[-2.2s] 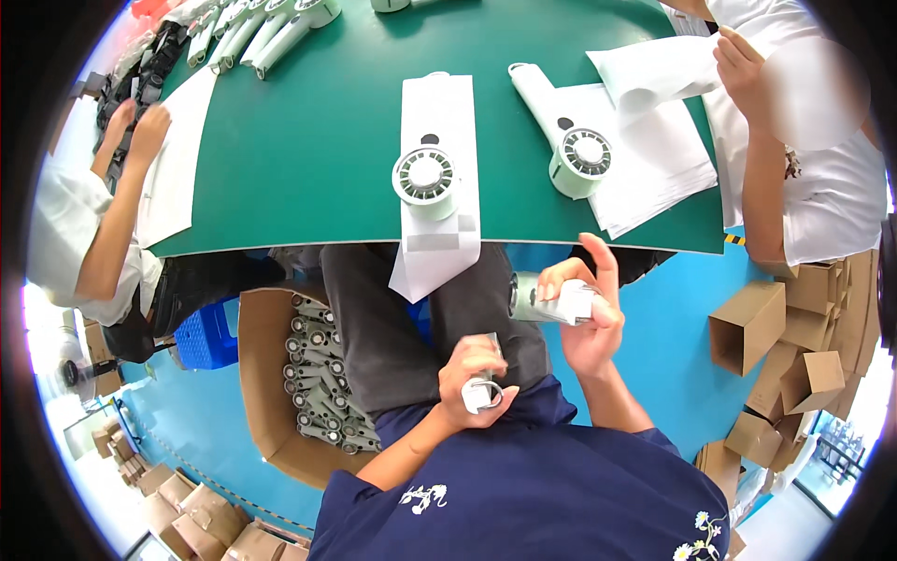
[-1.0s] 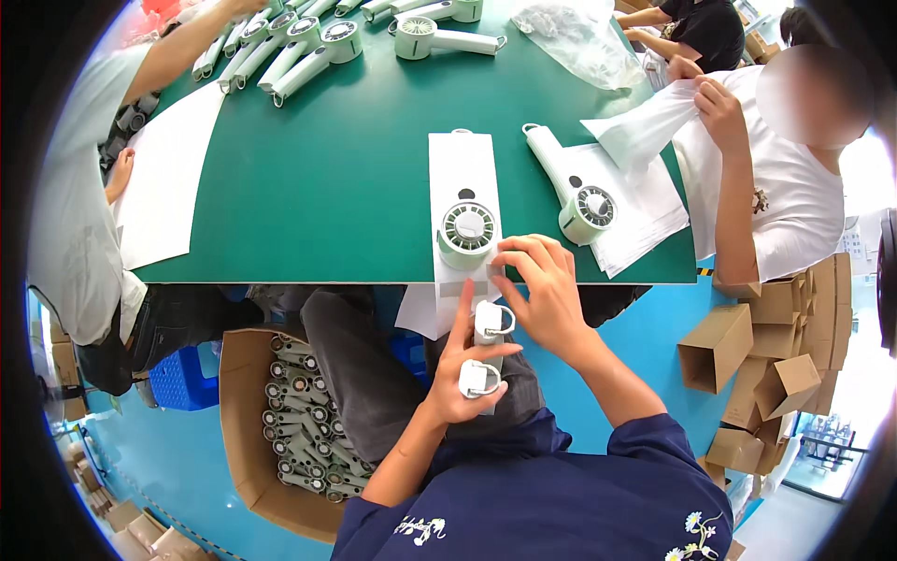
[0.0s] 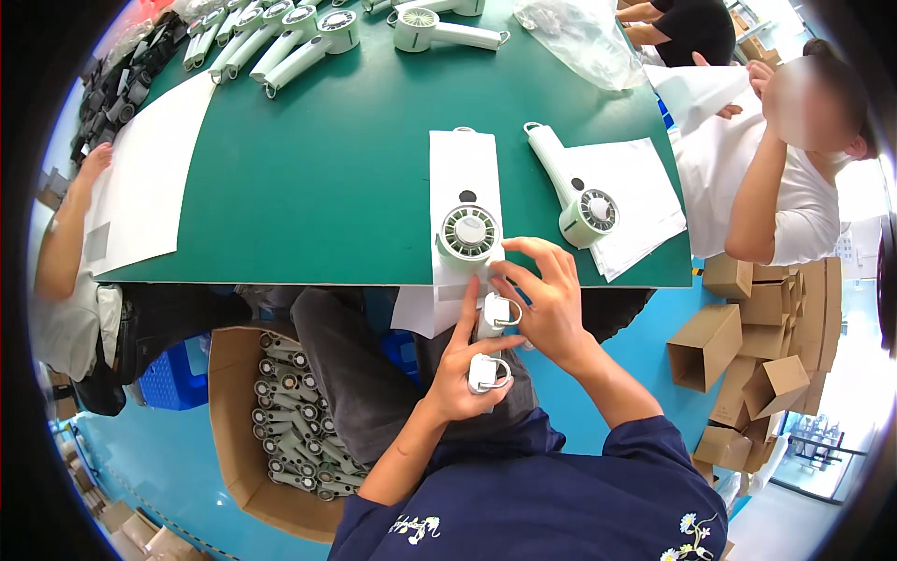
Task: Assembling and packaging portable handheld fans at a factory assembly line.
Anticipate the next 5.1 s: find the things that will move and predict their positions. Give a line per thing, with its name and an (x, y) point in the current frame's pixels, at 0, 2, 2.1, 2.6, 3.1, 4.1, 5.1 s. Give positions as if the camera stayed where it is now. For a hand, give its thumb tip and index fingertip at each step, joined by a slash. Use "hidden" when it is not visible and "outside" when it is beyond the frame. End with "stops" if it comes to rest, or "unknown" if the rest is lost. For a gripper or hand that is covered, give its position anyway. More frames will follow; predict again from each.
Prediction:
mint green handheld fan: (495, 316) (503, 360) (503, 361) (503, 360) (511, 360) stops
mint green handheld fan: (486, 374) (510, 416) stops
left hand: (501, 381)/(521, 340) (527, 415)/(531, 382) (528, 415)/(530, 381) (526, 417)/(530, 383) (530, 413)/(537, 382) (538, 416)/(541, 380) (538, 413)/(542, 379)
right hand: (501, 282)/(500, 266) (529, 375)/(527, 365) (529, 376)/(526, 366) (539, 370)/(528, 357) (554, 385)/(563, 373) (518, 426)/(517, 419) (520, 421)/(522, 414)

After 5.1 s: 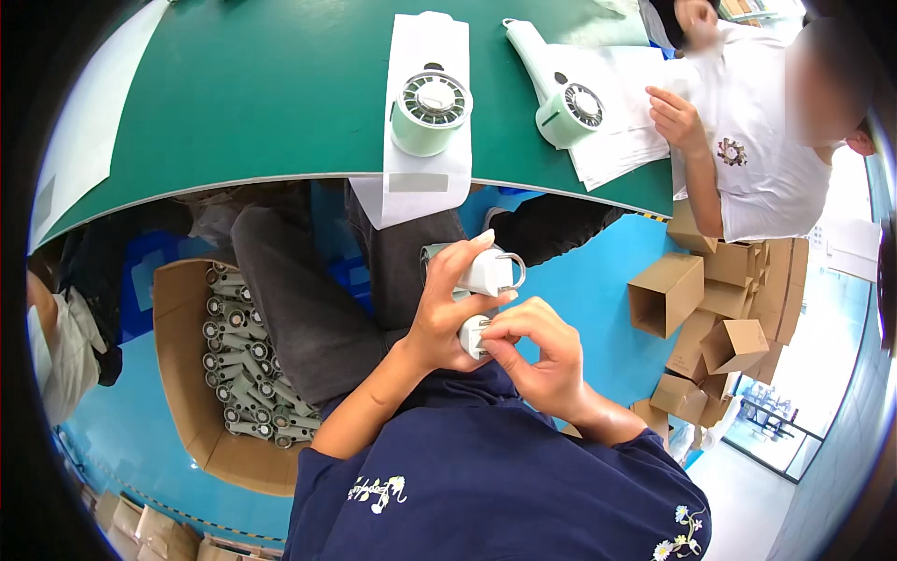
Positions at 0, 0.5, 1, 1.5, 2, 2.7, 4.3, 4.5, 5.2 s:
mint green handheld fan: (478, 269) (477, 269) (473, 272) (479, 274) (482, 267) outside hidden hidden outside
mint green handheld fan: (476, 335) (476, 334) (468, 338) (476, 338) (478, 327) outside hidden hidden outside
left hand: (505, 335)/(510, 295) (504, 335)/(510, 291) (495, 335)/(503, 294) (499, 332)/(508, 297) (494, 323)/(503, 295) outside (302, 329)/(287, 343) (285, 315)/(267, 333) (188, 343)/(195, 332)
right hand: (486, 343)/(489, 333) (484, 344)/(487, 336) (475, 347)/(475, 334) (480, 348)/(479, 336) (474, 331)/(519, 275) (461, 172)/(471, 152) (611, 150)/(620, 132) (589, 106)/(594, 91) (613, 185)/(610, 170)

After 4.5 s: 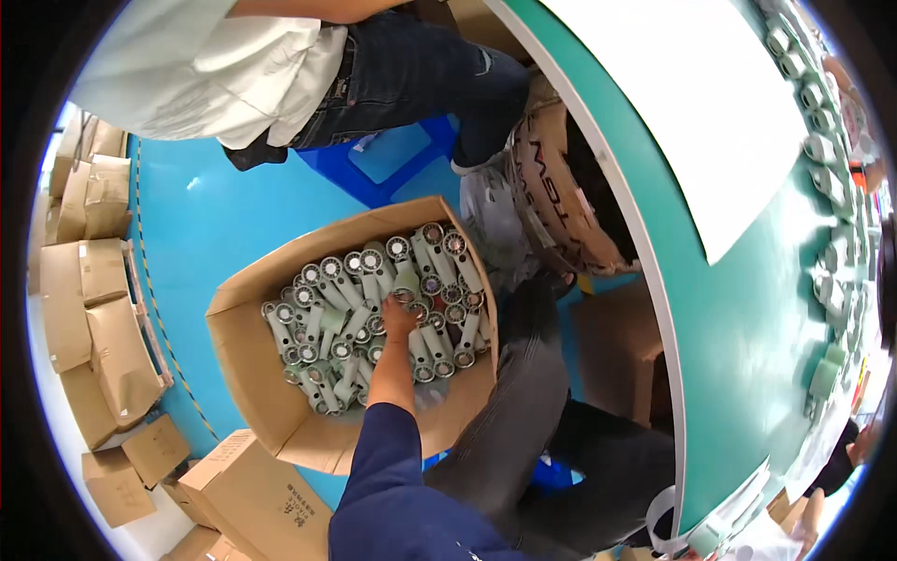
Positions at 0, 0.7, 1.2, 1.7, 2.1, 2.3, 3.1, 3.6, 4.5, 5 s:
mint green handheld fan: hidden hidden hidden (557, 525) (581, 556) outside outside outside outside (618, 543)
mint green handheld fan: hidden hidden hidden hidden (530, 509) (522, 505) (519, 535) (548, 543) outside outside
left hand: (425, 312)/(394, 294) (337, 201)/(351, 201) (387, 275)/(384, 265) (534, 509)/(535, 488) (527, 525)/(517, 522) (511, 531)/(504, 502) outside/(488, 557) outside/(549, 550) outside outside
right hand: (717, 524)/(727, 514) outside/(681, 555) outside/(685, 558) (555, 543)/(560, 516) (589, 553)/(589, 545) outside/(581, 560) outside/(570, 545) outside outside/(632, 546) (648, 527)/(671, 528)

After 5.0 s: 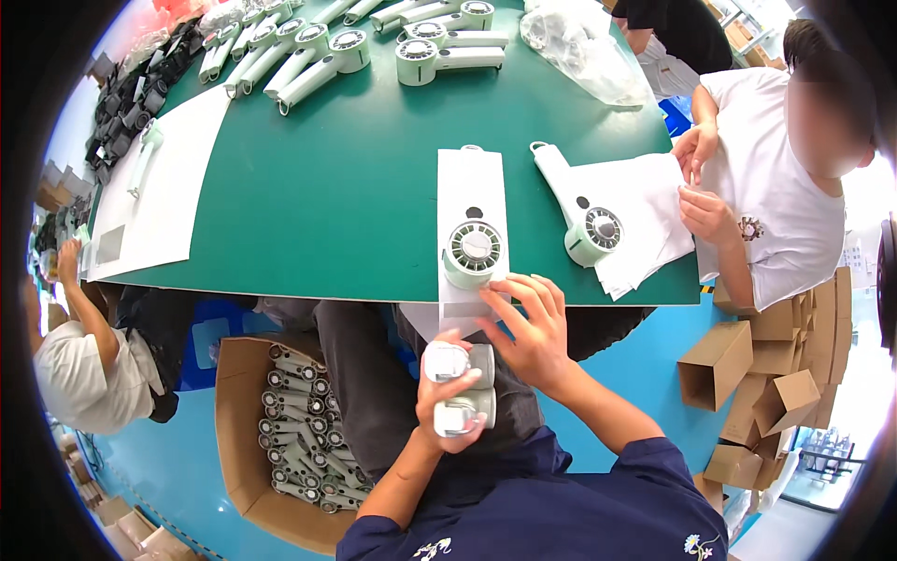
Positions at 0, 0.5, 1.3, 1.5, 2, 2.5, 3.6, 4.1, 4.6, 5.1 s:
mint green handheld fan: (455, 363) (482, 330) (473, 328) (476, 329) (483, 330) (482, 376) hidden hidden (509, 374) (514, 374)
mint green handheld fan: (461, 415) (471, 393) (465, 391) (466, 391) (473, 391) (491, 426) (483, 441) (489, 434) (517, 429) (533, 427)
left hand: (483, 415)/(482, 376) (487, 403)/(503, 344) (480, 401)/(495, 345) (484, 402)/(498, 344) (486, 403)/(496, 345) (507, 422)/(511, 389) (506, 432)/(490, 409) (508, 433)/(498, 397) (524, 422)/(532, 398) (546, 424)/(545, 396)
right hand: (488, 319)/(489, 293) (499, 309)/(497, 291) (488, 318)/(489, 301) (494, 317)/(494, 301) (497, 318)/(499, 310) (542, 368)/(541, 361) (449, 361)/(454, 353) (449, 365)/(455, 354) (487, 376)/(490, 368) (547, 388)/(546, 381)

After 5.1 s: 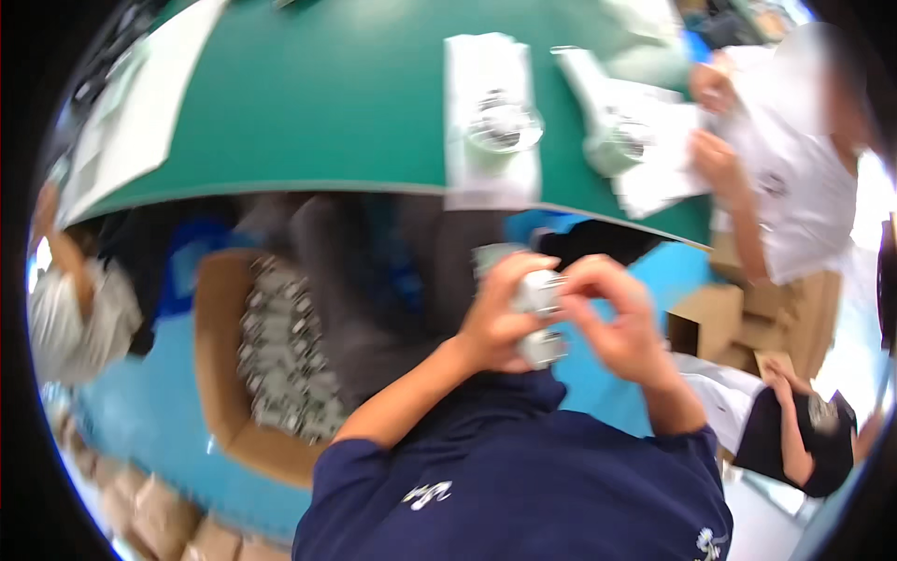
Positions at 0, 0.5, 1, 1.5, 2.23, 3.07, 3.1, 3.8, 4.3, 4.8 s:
right hand: (568, 301)/(569, 293) (556, 303)/(560, 293) (557, 306)/(563, 295) (554, 307)/(560, 296) (556, 296)/(560, 285) (554, 365)/(559, 353) (553, 367)/(558, 355) (547, 365)/(549, 353) (544, 363)/(545, 352) (543, 354)/(543, 343)

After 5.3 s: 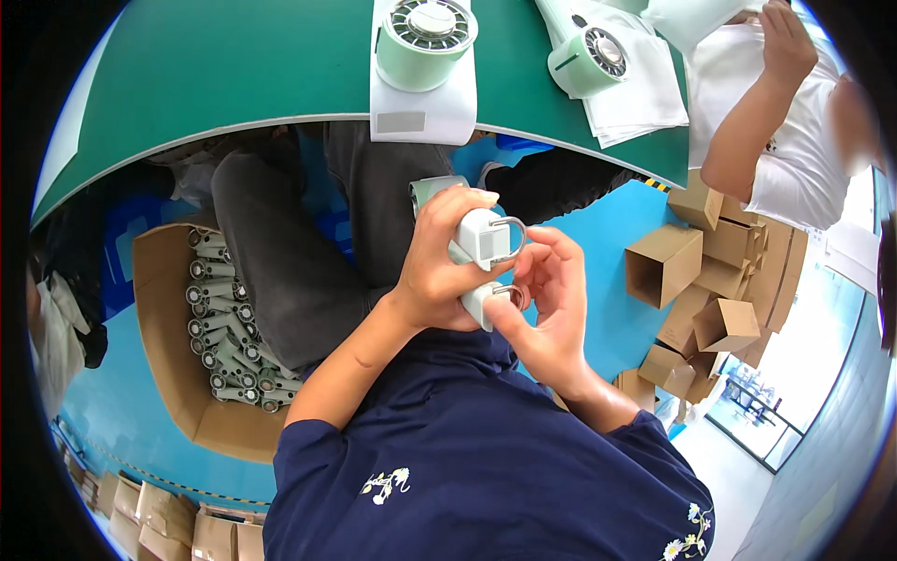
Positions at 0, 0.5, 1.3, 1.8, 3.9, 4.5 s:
mint green handheld fan: (469, 229) (470, 228) (465, 225) (212, 57) hidden hidden
mint green handheld fan: (485, 303) (484, 301) (480, 291) (252, 224) hidden outside
left hand: (506, 290)/(513, 258) (500, 285)/(501, 258) (501, 282)/(489, 256) (312, 156)/(283, 125) (253, 237)/(249, 236) (294, 122)/(305, 112)
right hand: (487, 309)/(529, 228) (490, 295)/(519, 236) (478, 294)/(489, 273) (530, 153)/(527, 149) (608, 128)/(629, 105) (562, 134)/(574, 121)

